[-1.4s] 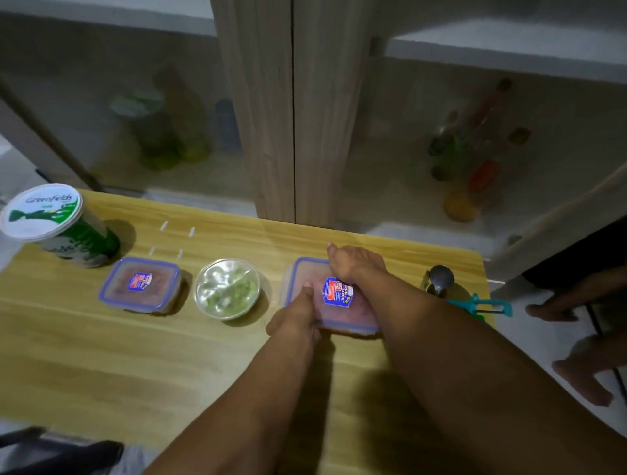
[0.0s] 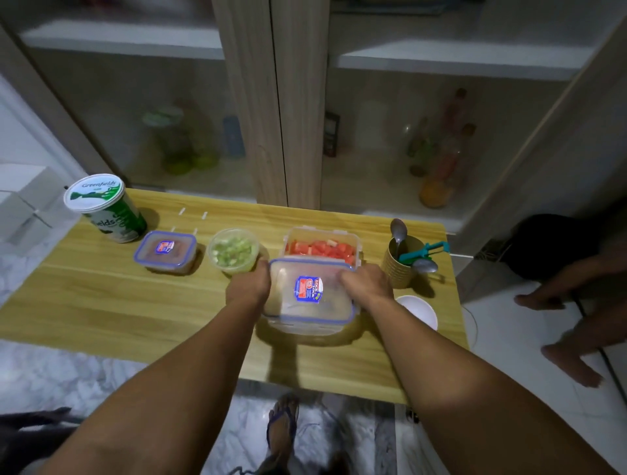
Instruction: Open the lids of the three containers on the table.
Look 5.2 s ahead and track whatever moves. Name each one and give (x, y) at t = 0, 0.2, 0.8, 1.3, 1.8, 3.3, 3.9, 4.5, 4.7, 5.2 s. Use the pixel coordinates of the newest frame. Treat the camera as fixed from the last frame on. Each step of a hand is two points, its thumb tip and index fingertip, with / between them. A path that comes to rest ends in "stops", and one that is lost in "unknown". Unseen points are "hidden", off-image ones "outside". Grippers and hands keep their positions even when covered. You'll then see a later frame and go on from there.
large rectangular lid with blue rim: (310, 292) (306, 325) (301, 323) stops
small rectangular lid with blue rim: (166, 249) (166, 249) (166, 249) (166, 249) (166, 249) (177, 254) (181, 257) stops
left hand: (262, 252)/(257, 280) (255, 286)/(255, 314) (236, 269)/(231, 292) (216, 246)/(209, 253) (215, 242)/(208, 247) (142, 227)/(147, 243) (150, 221)/(151, 242) (148, 245)/(161, 263) (137, 238)/(153, 271) (145, 246)/(144, 251)
right hand: (340, 273)/(351, 275) (333, 306)/(345, 313) (283, 267)/(287, 270) (249, 233)/(260, 232) (257, 234)/(262, 234) (192, 228)/(204, 237) (193, 230)/(202, 243) (173, 217)/(186, 233) (169, 216)/(182, 229) (182, 241)/(193, 243)

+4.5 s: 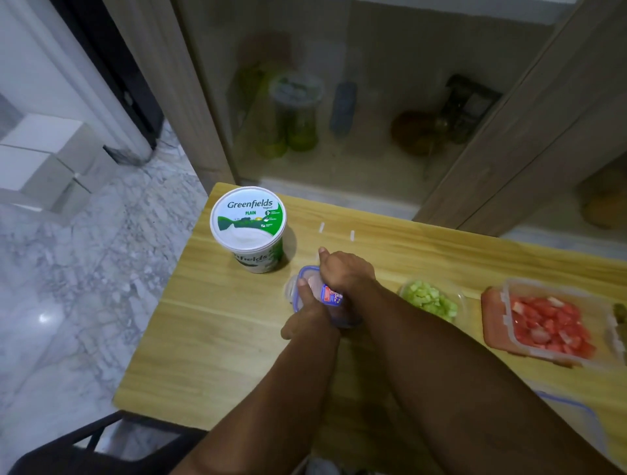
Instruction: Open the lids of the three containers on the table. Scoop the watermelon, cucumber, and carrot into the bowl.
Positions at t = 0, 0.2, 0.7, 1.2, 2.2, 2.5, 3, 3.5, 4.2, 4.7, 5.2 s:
small rectangular lid with blue rim: (324, 294) (322, 292) (330, 294) (331, 340) (322, 398) stops
Greenfields yogurt lid: (248, 218) (248, 218) (248, 218) (248, 218) (248, 218) (247, 219) (254, 219) (252, 220) (234, 335) (235, 374) (231, 371)
left hand: (307, 289)/(314, 306) (296, 281)/(304, 316) (302, 289)/(290, 288) (294, 329)/(289, 335) (229, 255)/(230, 280) (219, 203)/(221, 219) (246, 191)/(246, 192) (218, 194)/(217, 209) (189, 313)/(197, 325) (203, 356)/(204, 365) (372, 373)/(366, 382)
right hand: (330, 245)/(332, 261) (326, 245)/(332, 258) (359, 289)/(363, 286) (360, 342)/(367, 333) (297, 262)/(299, 265) (267, 193)/(270, 211) (247, 186)/(251, 195) (275, 196)/(270, 197) (255, 324)/(253, 322) (295, 377)/(292, 358) (455, 425)/(441, 392)

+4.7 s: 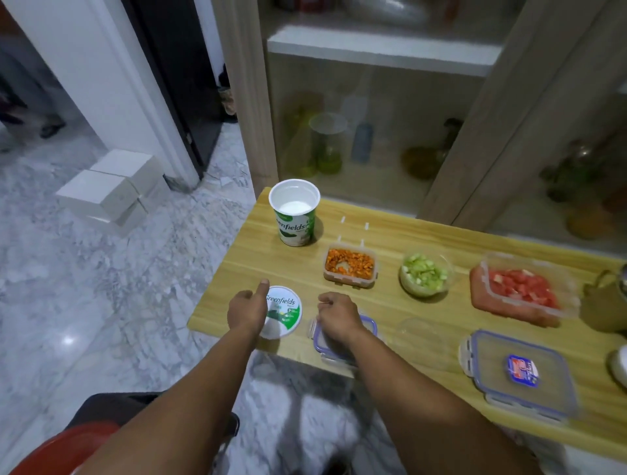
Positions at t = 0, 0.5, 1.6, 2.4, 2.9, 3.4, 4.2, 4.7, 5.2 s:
small white bowl: (620, 365) (620, 365) outside (556, 322) (525, 313) (460, 304) (464, 306) stops
metal spoon: outside outside outside outside (605, 217) (524, 283) (511, 271) (521, 277) (511, 274)
left hand: (264, 278)/(259, 296) (379, 282)/(375, 300) outside/(619, 364) (571, 294)/(568, 309) (528, 290)/(542, 299) (461, 277)/(472, 291) (465, 276)/(472, 294) (467, 276)/(480, 292) (466, 277)/(477, 292)
right hand: (324, 307)/(321, 299) (440, 332)/(432, 318) outside outside outside/(624, 246) (554, 261)/(545, 253) (542, 258)/(541, 245) (547, 253)/(543, 249) (538, 263)/(535, 261)

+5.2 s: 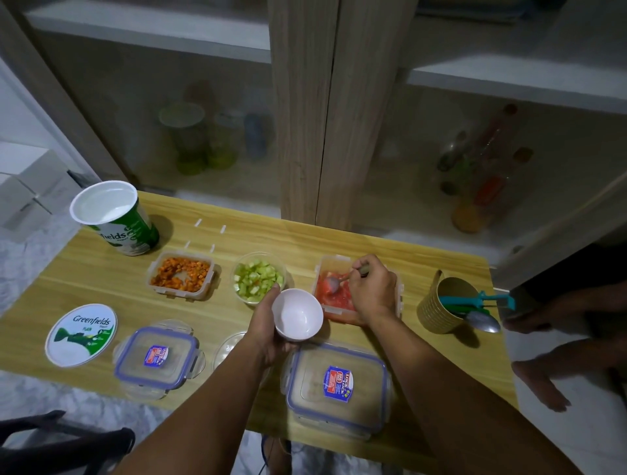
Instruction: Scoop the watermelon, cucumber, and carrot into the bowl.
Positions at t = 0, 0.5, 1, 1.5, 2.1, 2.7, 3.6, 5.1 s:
small white bowl: (297, 314) (296, 313) (295, 312) (295, 316) (296, 315) (294, 313) (291, 306) (219, 308)
metal spoon: (344, 279) (352, 284) (344, 283) (346, 291) (352, 285) (346, 281) (317, 288) (279, 275)
left hand: (282, 287)/(304, 302) (280, 285)/(300, 300) (278, 284)/(297, 298) (278, 288)/(300, 303) (280, 287)/(301, 303) (279, 285)/(300, 301) (269, 277)/(303, 294) (196, 292)/(231, 300)
right hand: (357, 269)/(353, 267) (378, 267)/(380, 264) (363, 266)/(363, 265) (363, 271)/(362, 260) (384, 273)/(386, 269) (369, 271)/(369, 265) (335, 269)/(331, 265) (292, 261)/(290, 257)

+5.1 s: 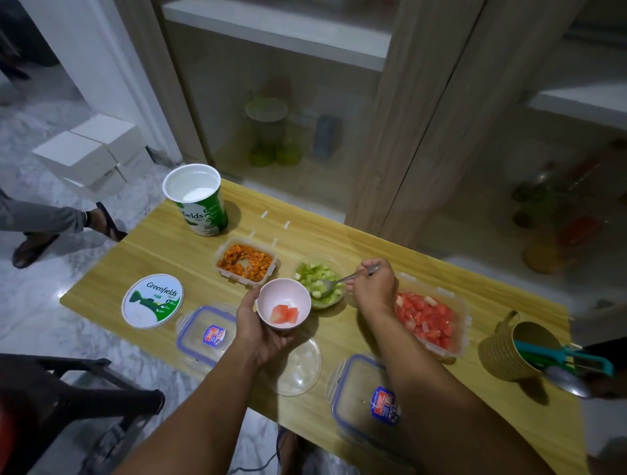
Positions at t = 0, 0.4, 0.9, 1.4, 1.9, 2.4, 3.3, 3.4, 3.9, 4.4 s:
small white bowl: (284, 304) (284, 303) (282, 304) (276, 303) (241, 278) (204, 256) (188, 257) (190, 256) (188, 254) (184, 253)
metal spoon: (339, 281) (350, 280) (347, 279) (295, 285) (248, 249) (199, 234) (260, 244) (253, 246) (253, 253) (257, 252)
left hand: (266, 284)/(296, 298) (266, 281)/(297, 297) (264, 282)/(295, 300) (241, 281)/(286, 293) (202, 255)/(251, 271) (169, 232)/(214, 252) (165, 236)/(203, 255) (163, 235)/(203, 255) (164, 235)/(200, 253) (162, 234)/(193, 254)
right hand: (357, 270)/(358, 267) (379, 271)/(377, 268) (380, 273)/(379, 269) (319, 271)/(313, 268) (268, 249)/(261, 249) (228, 245)/(210, 238) (274, 231)/(276, 224) (265, 232)/(266, 225) (276, 238)/(276, 234) (283, 240)/(284, 235)

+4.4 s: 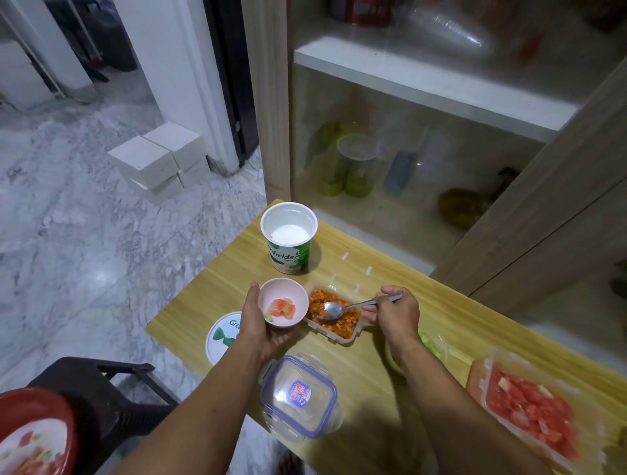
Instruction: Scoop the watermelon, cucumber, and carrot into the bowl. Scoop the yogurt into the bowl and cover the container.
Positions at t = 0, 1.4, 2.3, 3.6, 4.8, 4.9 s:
small white bowl: (283, 303) (257, 268) (249, 253) (253, 246) stops
metal spoon: (351, 306) (308, 219) (297, 221) (293, 215) (298, 214) (291, 215)
left hand: (265, 281)/(290, 303) (234, 256)/(259, 268) (231, 248)/(248, 253) (235, 243)/(249, 247) stops
right hand: (382, 297)/(382, 291) (328, 208)/(327, 208) (334, 215)/(337, 218) (332, 201)/(327, 200) (339, 206)/(335, 205) (332, 201)/(325, 197)

